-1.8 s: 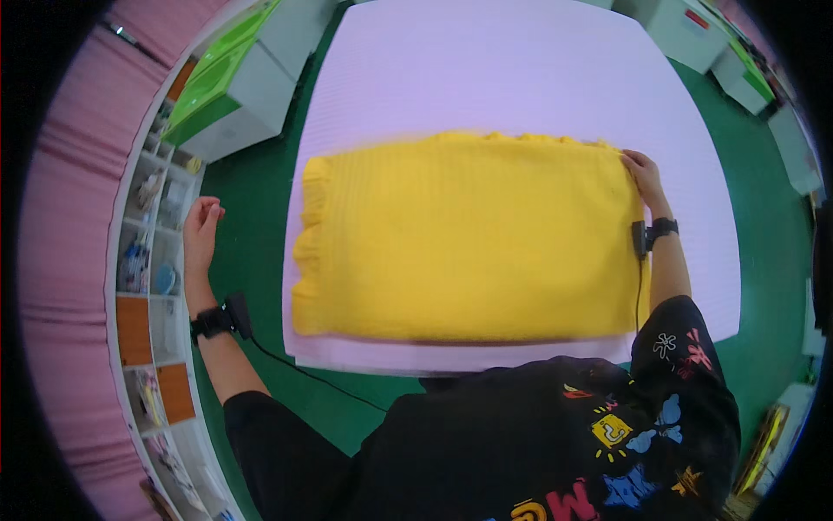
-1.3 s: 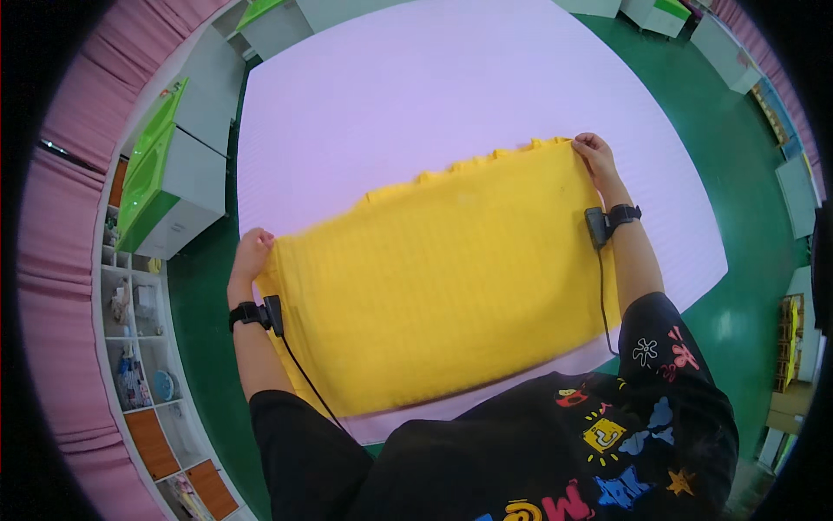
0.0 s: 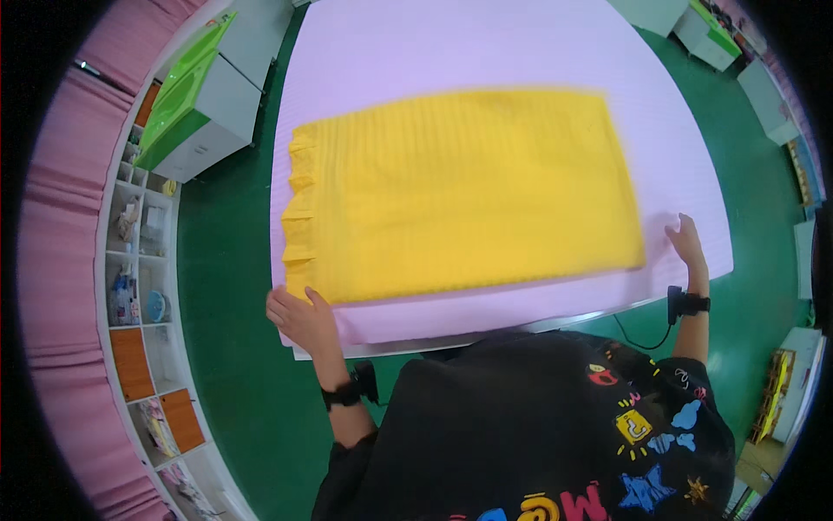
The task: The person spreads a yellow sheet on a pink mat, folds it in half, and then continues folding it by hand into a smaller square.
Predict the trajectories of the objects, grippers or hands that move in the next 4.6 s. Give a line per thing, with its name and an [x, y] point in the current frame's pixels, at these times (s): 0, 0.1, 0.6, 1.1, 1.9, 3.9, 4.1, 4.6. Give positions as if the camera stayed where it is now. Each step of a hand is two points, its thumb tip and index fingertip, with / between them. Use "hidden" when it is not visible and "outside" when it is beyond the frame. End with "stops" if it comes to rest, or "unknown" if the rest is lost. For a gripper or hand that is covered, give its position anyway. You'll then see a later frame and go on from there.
yellow ruffled sheet: [462, 191] [442, 199] [442, 199] [431, 201] [436, 218] [487, 226] [499, 236] [507, 233]
left hand: [305, 294]/[281, 289] [354, 305]/[339, 305] [450, 301]/[448, 296] [484, 272]/[482, 261] [412, 303]/[399, 292] [416, 299]/[428, 278] [412, 267]/[432, 244] [417, 260]/[437, 232]
right hand: [663, 218]/[672, 202] [662, 197]/[665, 178] [447, 97]/[449, 82] [454, 107]/[455, 105] [481, 66]/[460, 54] [601, 222]/[606, 258] [629, 235]/[606, 295] [624, 247]/[576, 235]

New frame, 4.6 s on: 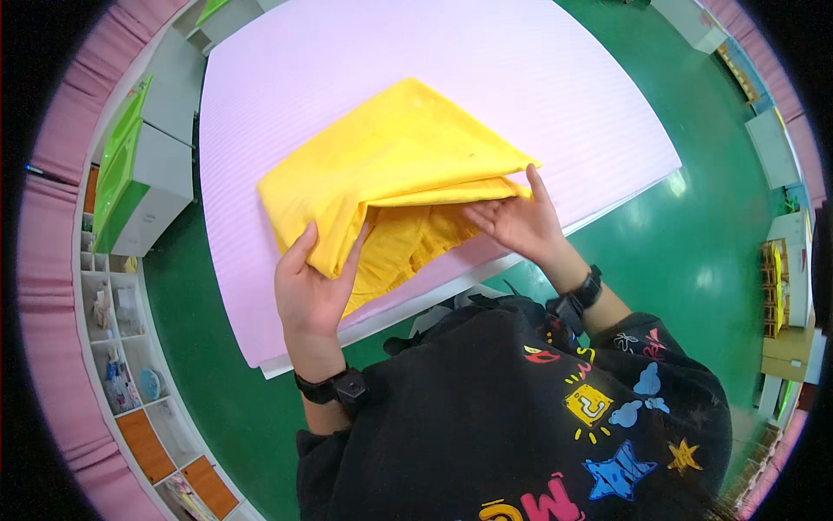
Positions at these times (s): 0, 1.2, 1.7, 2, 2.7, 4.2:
yellow ruffled sheet: [394, 182] [362, 199] [367, 193] [378, 196] [378, 204] [376, 195]
left hand: [308, 226]/[326, 200] [291, 297]/[295, 291] [308, 309]/[306, 311] [318, 317]/[311, 322] [218, 335]/[218, 330] [274, 182]/[264, 168]
right hand: [535, 166]/[481, 171] [481, 190]/[475, 193] [499, 196]/[492, 206] [523, 151]/[541, 154] [405, 82]/[416, 102] [422, 104]/[415, 105]

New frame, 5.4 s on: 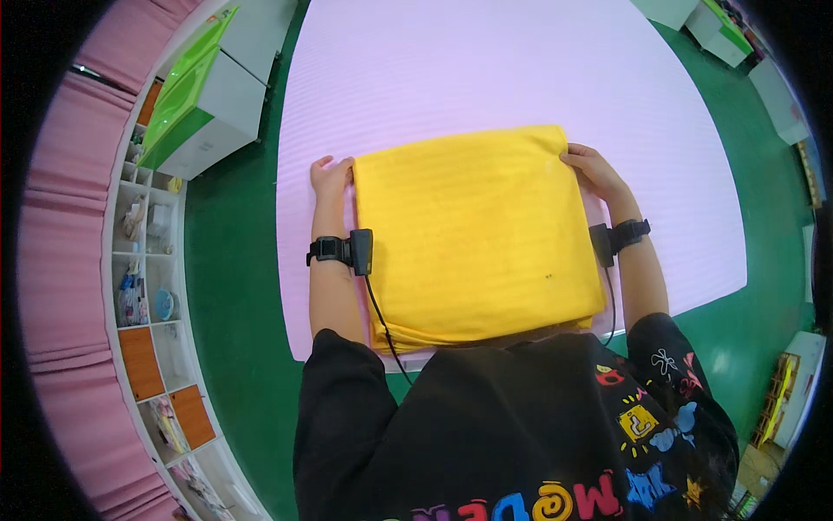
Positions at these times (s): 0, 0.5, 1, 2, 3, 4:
yellow ruffled sheet: [475, 240] [483, 236] [482, 231] [413, 203] [364, 254] [377, 255]
left hand: [354, 154]/[340, 155] [373, 156]/[363, 161] [379, 163]/[382, 170] [271, 215]/[287, 205] [298, 316]/[306, 312] [311, 332]/[316, 325]
right hand: [565, 155]/[553, 150] [566, 153]/[555, 152] [553, 140]/[547, 146] [564, 118]/[538, 113] [488, 289]/[482, 279] [508, 299]/[518, 305]

